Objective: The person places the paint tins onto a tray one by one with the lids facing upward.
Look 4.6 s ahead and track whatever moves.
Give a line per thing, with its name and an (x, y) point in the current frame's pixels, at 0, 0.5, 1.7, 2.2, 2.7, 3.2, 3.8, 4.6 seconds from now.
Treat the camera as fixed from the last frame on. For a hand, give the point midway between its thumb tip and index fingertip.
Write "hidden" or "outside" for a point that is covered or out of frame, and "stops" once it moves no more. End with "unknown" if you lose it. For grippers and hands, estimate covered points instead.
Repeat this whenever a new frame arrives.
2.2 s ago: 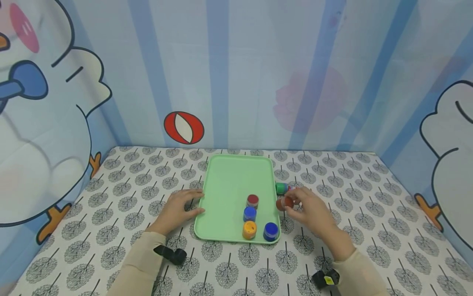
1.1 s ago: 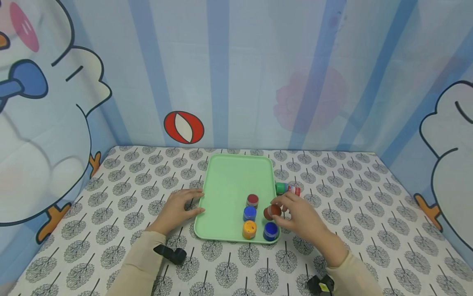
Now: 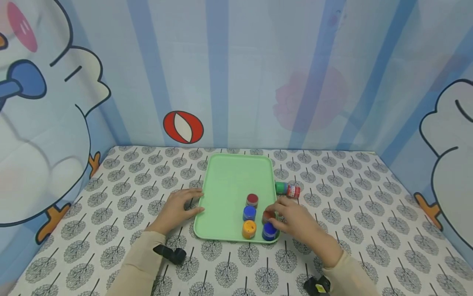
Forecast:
right hand: (265, 210) (265, 211) (280, 193) (289, 184) (289, 187) (291, 188) (295, 184) (294, 182)

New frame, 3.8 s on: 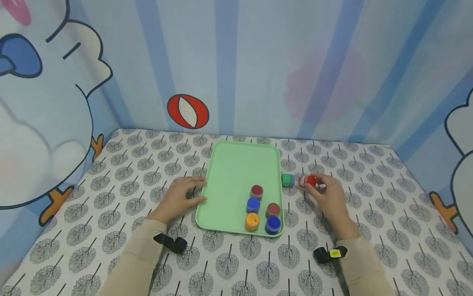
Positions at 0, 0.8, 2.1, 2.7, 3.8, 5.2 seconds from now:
bright red paint tin: (307, 181) (307, 180) (280, 190) (276, 194) stops
right hand: (302, 178) (301, 176) (276, 185) (272, 189) (270, 190) (292, 175)

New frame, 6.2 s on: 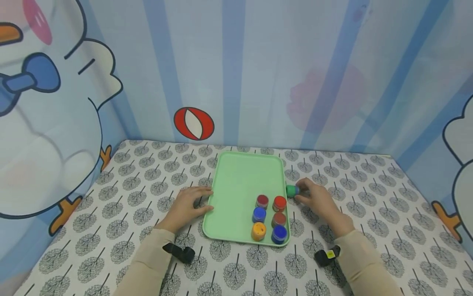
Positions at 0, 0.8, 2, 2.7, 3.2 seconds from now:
green paint tin: (293, 191) (294, 190) (281, 190) stops
right hand: (291, 187) (290, 184) (276, 184) stops

